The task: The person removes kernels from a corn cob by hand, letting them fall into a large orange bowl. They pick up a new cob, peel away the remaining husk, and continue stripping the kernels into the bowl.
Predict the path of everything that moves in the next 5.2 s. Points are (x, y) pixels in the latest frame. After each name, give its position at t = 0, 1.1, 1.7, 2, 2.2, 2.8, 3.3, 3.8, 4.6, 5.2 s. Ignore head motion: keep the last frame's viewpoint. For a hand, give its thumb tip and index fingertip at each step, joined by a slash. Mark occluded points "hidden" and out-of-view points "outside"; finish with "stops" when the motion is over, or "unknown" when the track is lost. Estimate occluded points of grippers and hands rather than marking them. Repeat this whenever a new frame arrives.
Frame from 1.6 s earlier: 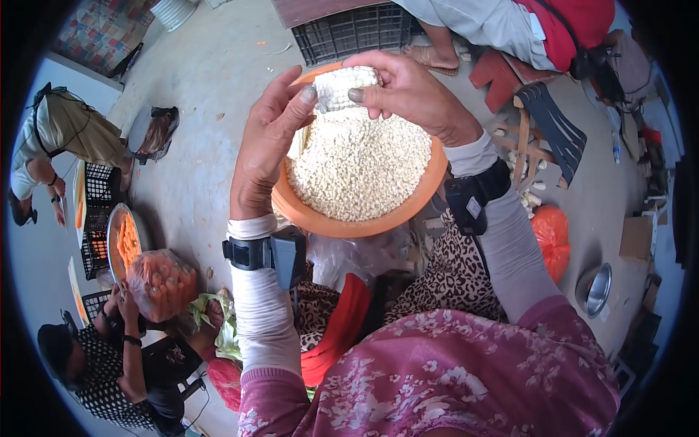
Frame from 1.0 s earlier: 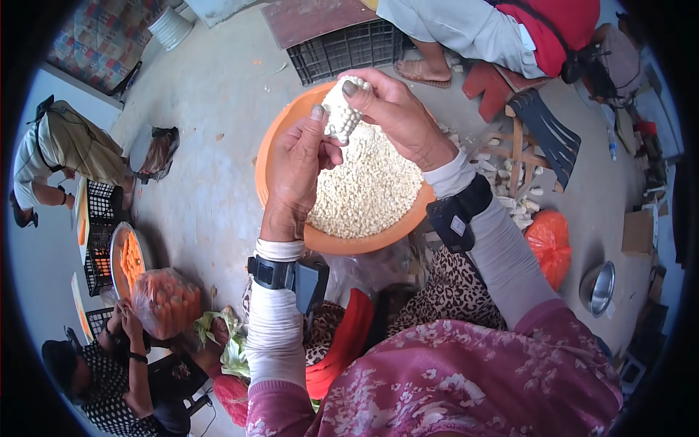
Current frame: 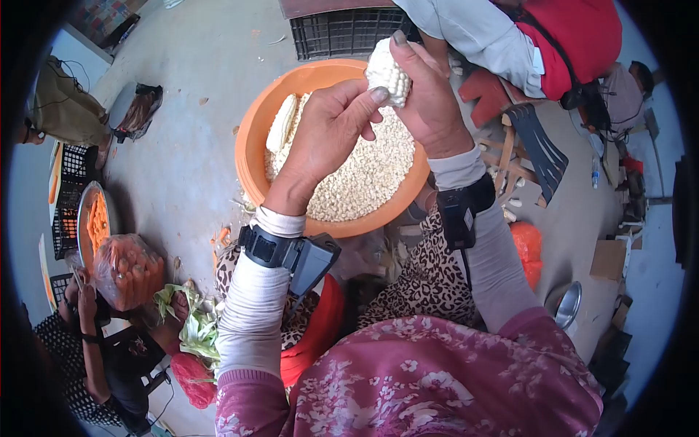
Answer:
short white corn cob piece: (388, 73) (367, 75) (274, 70) (407, 134) (410, 131) (420, 134) (432, 142) (422, 132) stops
whole white corn cob: hidden hidden hidden (317, 128) (317, 128) (322, 132) (324, 161) (322, 150) stops
whole white corn cob: hidden hidden (348, 111) (348, 111) (348, 111) (348, 111) (348, 111) (348, 111) (348, 111) (327, 100)
left hand: (379, 91)/(385, 97) (368, 85)/(368, 83) (288, 78)/(299, 87) (409, 156)/(391, 148) (415, 158)/(394, 147) (423, 161)/(399, 144) (433, 172)/(410, 154) (426, 159)/(402, 143) stops
right hand: (403, 39)/(386, 47) (378, 47)/(361, 42) (339, 148)/(344, 136) (329, 140)/(325, 121) (327, 139)/(324, 117) (328, 156)/(332, 122) (312, 175)/(331, 152) (306, 154)/(318, 142) (359, 148)/(357, 145) (337, 109)/(344, 98)

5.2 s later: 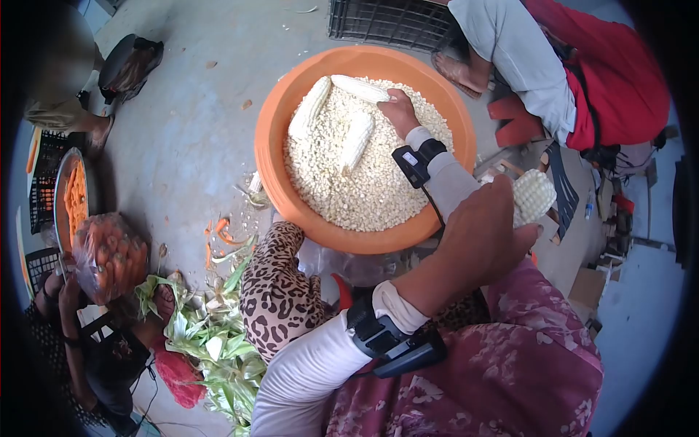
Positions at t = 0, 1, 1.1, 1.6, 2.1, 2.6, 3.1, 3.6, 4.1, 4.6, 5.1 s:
short white corn cob piece: (531, 198) (449, 130) (453, 140) (482, 141) (497, 134) (475, 110) (469, 116) (481, 127) (506, 145) (502, 142) (506, 154)
whole white corn cob: (362, 90) (423, 113) stops
left hand: (532, 227)/(503, 199) (472, 131)/(446, 154) (472, 137)/(445, 162) (479, 132)/(471, 154) (494, 134)/(482, 149) (474, 107)/(475, 126) (463, 108)/(459, 133) (487, 131)/(471, 143) (516, 166)/(495, 160) (494, 134)/(485, 147) (505, 151)/(488, 147)
right hand: (380, 105)/(387, 94) (535, 122)/(477, 108) (533, 136)/(471, 110) (515, 135)/(483, 109) (528, 131)/(494, 95) (539, 142)/(505, 117) (483, 168)/(489, 164) (539, 121)/(542, 117) (534, 122)/(495, 109) (524, 111)/(500, 109) (532, 120)/(496, 107)

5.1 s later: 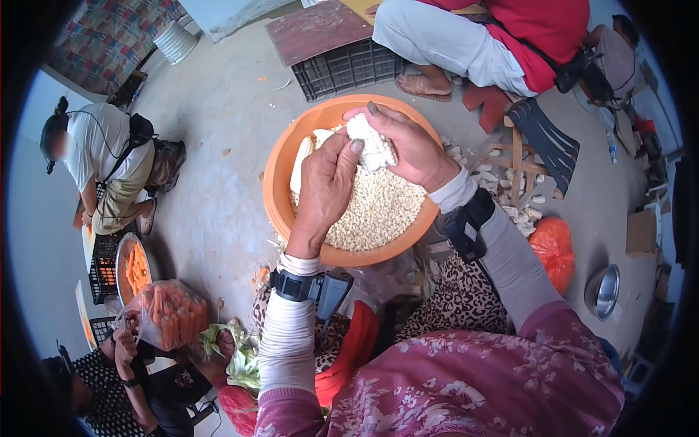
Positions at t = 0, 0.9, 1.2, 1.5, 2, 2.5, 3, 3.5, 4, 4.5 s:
short white corn cob piece: (371, 142) (386, 140) (387, 146) (383, 153) (379, 160) (382, 163) (388, 161) (378, 178) (362, 145) (367, 136)
left hand: (360, 142)/(361, 145) (390, 199)/(391, 206) (419, 237)/(420, 231) (373, 170)/(370, 177) (369, 171)/(372, 180) (366, 170)/(369, 177) (277, 143)/(276, 136) (354, 157)/(363, 173) (326, 143)/(348, 150) (339, 141)/(353, 151)
right hand: (375, 108)/(347, 117) (393, 105)/(364, 112) (389, 114)/(367, 119) (377, 127)/(365, 127) (368, 144)/(364, 134) (366, 148)/(364, 138) (385, 127)/(365, 135) (368, 145)/(362, 149) (370, 159)/(364, 110) (376, 140)/(377, 104)

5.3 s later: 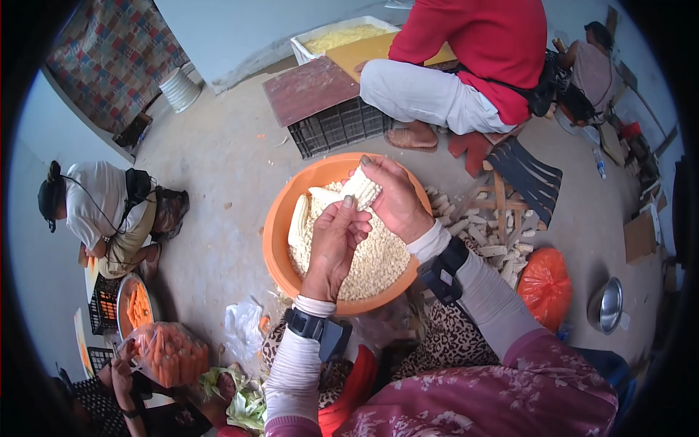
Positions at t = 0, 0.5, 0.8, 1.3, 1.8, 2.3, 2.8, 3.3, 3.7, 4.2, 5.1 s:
short white corn cob piece: (360, 188) (369, 183) (364, 187) (364, 190) (336, 187) (344, 190) (368, 195) (365, 191) stops
left hand: (346, 198)/(356, 204) (346, 199)/(359, 201) (346, 198)/(358, 208) (345, 198)/(360, 207) (326, 195)/(339, 203) (328, 196)/(345, 204) (353, 201)/(369, 210) (351, 204)/(368, 212) (349, 204)/(367, 208) (347, 213)/(365, 210) (351, 207)/(367, 211)
right hand: (368, 163)/(360, 163) (379, 156)/(365, 160) (372, 162)/(360, 165) (369, 164)/(359, 167) (351, 213)/(348, 215) (418, 150)/(418, 139) (374, 166)/(358, 169) (375, 158)/(354, 165) (378, 155)/(356, 162) (369, 163)/(353, 163) (376, 155)/(353, 163)

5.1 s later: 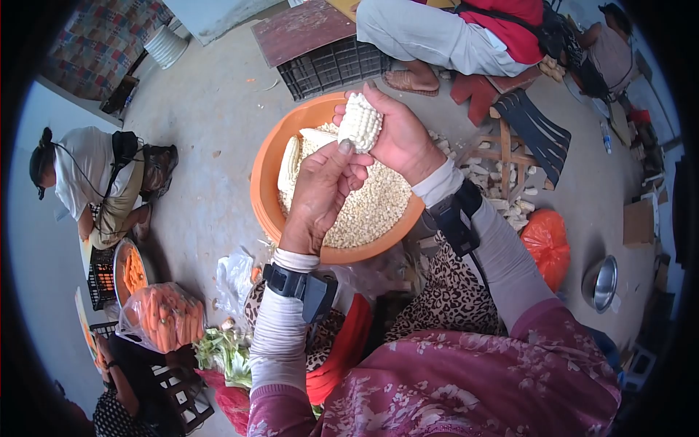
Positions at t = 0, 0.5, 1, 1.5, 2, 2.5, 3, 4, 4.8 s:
left hand: (341, 144)/(360, 149) (347, 152)/(360, 147) (345, 163)/(355, 147) (337, 139)/(354, 149) (348, 146)/(357, 144) (349, 140)/(359, 144) (375, 149)/(362, 137) (346, 143)/(354, 140) (341, 140)/(352, 143)
right hand: (372, 85)/(345, 94) (371, 83)/(344, 94) (370, 86)/(343, 96) (364, 94)/(344, 98) (375, 83)/(350, 92) (379, 83)/(352, 95) (383, 79)/(361, 94) (377, 81)/(355, 95) (369, 85)/(352, 98)

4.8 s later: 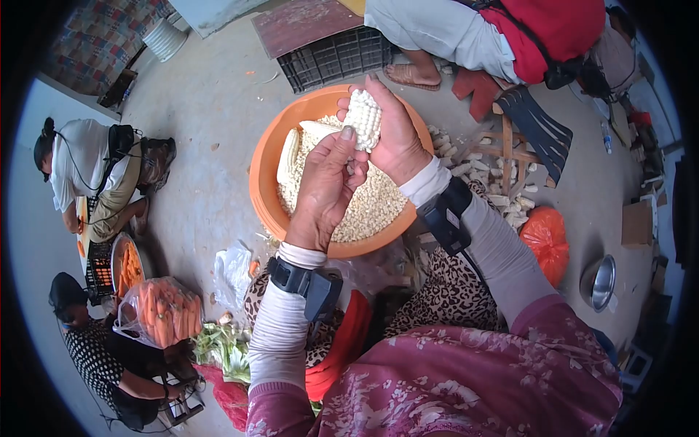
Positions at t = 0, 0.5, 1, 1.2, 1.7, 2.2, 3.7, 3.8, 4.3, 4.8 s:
short white corn cob piece: (362, 120) (359, 121) (352, 125) (348, 126) (344, 130) (348, 126) stops
left hand: (345, 132)/(356, 136) (338, 136)/(355, 141) (334, 144)/(350, 149) (333, 147)/(347, 148) (333, 153)/(350, 142) (340, 138)/(354, 148) (342, 135)/(352, 148) (336, 135)/(351, 150) (346, 134)/(355, 151) (312, 127)/(347, 140)
right hand: (374, 77)/(355, 91) (370, 77)/(354, 91) (354, 83)/(341, 93) (346, 83)/(339, 95) (329, 101)/(330, 103) (345, 84)/(337, 96) (350, 82)/(341, 97) (352, 86)/(338, 100) (351, 82)/(344, 98) (355, 82)/(344, 99)

